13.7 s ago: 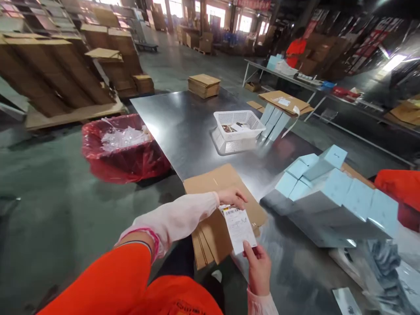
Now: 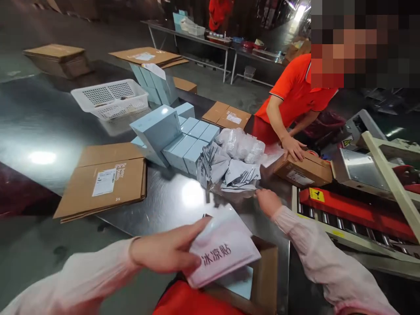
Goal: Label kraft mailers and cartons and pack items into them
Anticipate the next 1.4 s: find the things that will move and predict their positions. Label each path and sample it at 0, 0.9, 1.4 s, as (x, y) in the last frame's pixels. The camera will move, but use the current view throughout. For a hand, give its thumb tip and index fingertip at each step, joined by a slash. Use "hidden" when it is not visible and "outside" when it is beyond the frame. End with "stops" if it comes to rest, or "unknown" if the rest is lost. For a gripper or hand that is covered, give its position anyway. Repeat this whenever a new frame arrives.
brown kraft carton: (253, 276) (226, 263) (222, 262)
right hand: (261, 198)/(258, 196) (258, 258)/(255, 257) (255, 259)/(259, 275)

